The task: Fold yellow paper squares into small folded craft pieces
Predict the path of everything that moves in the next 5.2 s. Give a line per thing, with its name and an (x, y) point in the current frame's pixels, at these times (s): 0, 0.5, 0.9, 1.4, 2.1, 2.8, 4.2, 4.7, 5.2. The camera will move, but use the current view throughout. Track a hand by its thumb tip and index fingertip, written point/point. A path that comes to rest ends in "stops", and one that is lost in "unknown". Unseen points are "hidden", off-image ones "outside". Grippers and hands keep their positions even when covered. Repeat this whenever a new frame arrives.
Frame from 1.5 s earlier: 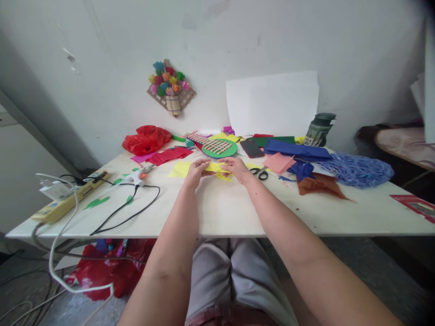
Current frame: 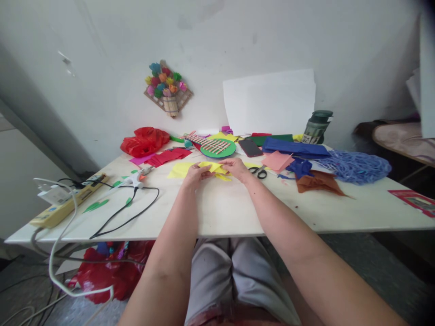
right hand: (222, 167)/(217, 163) (222, 166)/(217, 165) (220, 167)/(218, 163) (217, 168)/(218, 172) (216, 169)/(218, 173) (217, 170)/(218, 173) (216, 174)/(215, 166) (219, 169)/(220, 169) (221, 168)/(220, 166)

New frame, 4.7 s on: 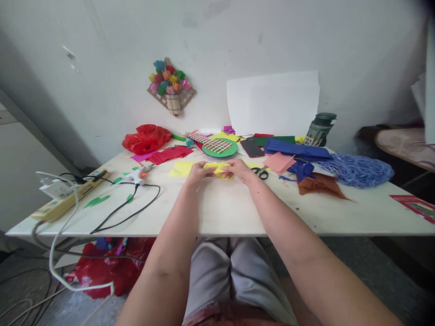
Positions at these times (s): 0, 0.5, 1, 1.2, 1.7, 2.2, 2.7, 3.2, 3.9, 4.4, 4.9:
left hand: (216, 168)/(213, 168) (215, 168)/(215, 166) (213, 168)/(215, 162) (212, 168)/(215, 162) (207, 167)/(213, 164) (210, 168)/(214, 163) (207, 159)/(211, 162) (215, 164)/(212, 168) (218, 166)/(216, 171) (216, 164)/(213, 168) (210, 162)/(209, 166)

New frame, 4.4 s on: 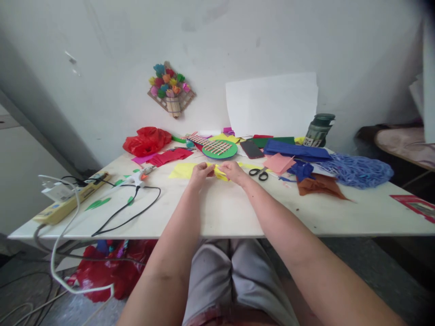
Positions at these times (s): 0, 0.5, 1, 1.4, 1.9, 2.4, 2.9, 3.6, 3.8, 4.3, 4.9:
yellow paper square: (217, 171) (215, 170) (215, 170) (216, 166) (212, 164) (211, 162) (211, 161) (212, 167) stops
left hand: (215, 166)/(213, 170) (210, 163)/(209, 168) (211, 162)/(210, 167) (215, 163)/(215, 168) (208, 160)/(207, 164) (215, 163)/(213, 167) (217, 165)/(215, 167) (208, 160)/(205, 164) stops

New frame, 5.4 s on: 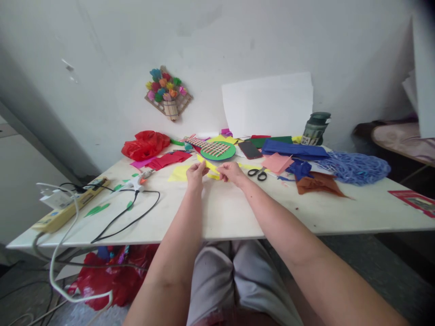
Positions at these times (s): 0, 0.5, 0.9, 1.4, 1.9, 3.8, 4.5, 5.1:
yellow paper square: (210, 166) (210, 166) (213, 167) (216, 168) (218, 171) hidden hidden hidden
yellow paper square: (179, 173) (179, 173) (179, 173) (179, 173) (182, 171) (213, 167) stops
left hand: (205, 161)/(204, 166) (201, 160)/(200, 164) (209, 162)/(208, 166) (183, 168)/(180, 166) (194, 177)/(192, 173) unknown
right hand: (216, 169)/(219, 172) (224, 161)/(224, 161) (219, 170)/(219, 168) (222, 168)/(219, 167) (226, 164)/(223, 163) (224, 163)/(225, 166) (222, 163)/(225, 166) (222, 163)/(228, 169)

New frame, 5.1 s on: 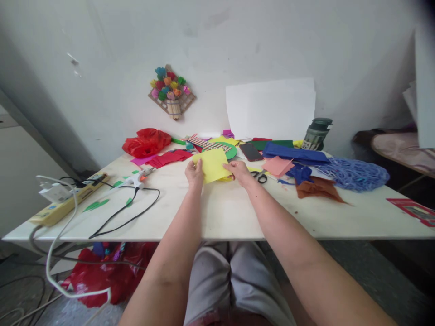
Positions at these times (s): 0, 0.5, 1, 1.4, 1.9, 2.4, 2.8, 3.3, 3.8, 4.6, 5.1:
yellow paper square: (213, 166) (218, 168) (218, 179) (220, 183) (220, 182) (220, 182) (220, 182) (220, 183) (221, 181) (220, 185) (220, 186)
left hand: (201, 160)/(200, 162) (208, 161)/(207, 162) (194, 156)/(208, 167) (215, 171)/(215, 171) (216, 172)/(213, 174) (213, 172)/(216, 168) (212, 171)/(213, 166) (213, 170)/(214, 169) (215, 170)/(215, 165) (217, 173)/(217, 174) (218, 175)/(217, 178)
right hand: (223, 164)/(229, 170) (227, 161)/(227, 165) (224, 170)/(223, 170) (223, 173)/(224, 173) (224, 171)/(224, 170) (225, 171)/(223, 169) (226, 170)/(223, 165) (228, 167)/(223, 168) (228, 163)/(226, 167) (223, 170)/(224, 172) (222, 173)/(224, 175)

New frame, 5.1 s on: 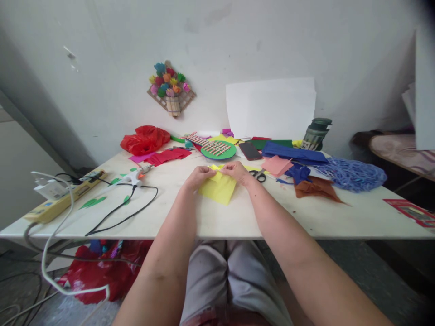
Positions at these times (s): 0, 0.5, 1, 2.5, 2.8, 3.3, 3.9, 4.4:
yellow paper square: (219, 185) (219, 184) (218, 184) (218, 175) (217, 180) stops
left hand: (216, 173)/(215, 176) (217, 172)/(215, 175) (218, 173)/(214, 175) (214, 168)/(213, 167) stops
right hand: (221, 171)/(223, 174) (220, 170)/(223, 174) (221, 168)/(224, 172) (222, 166)/(221, 166) (220, 169)/(219, 169) stops

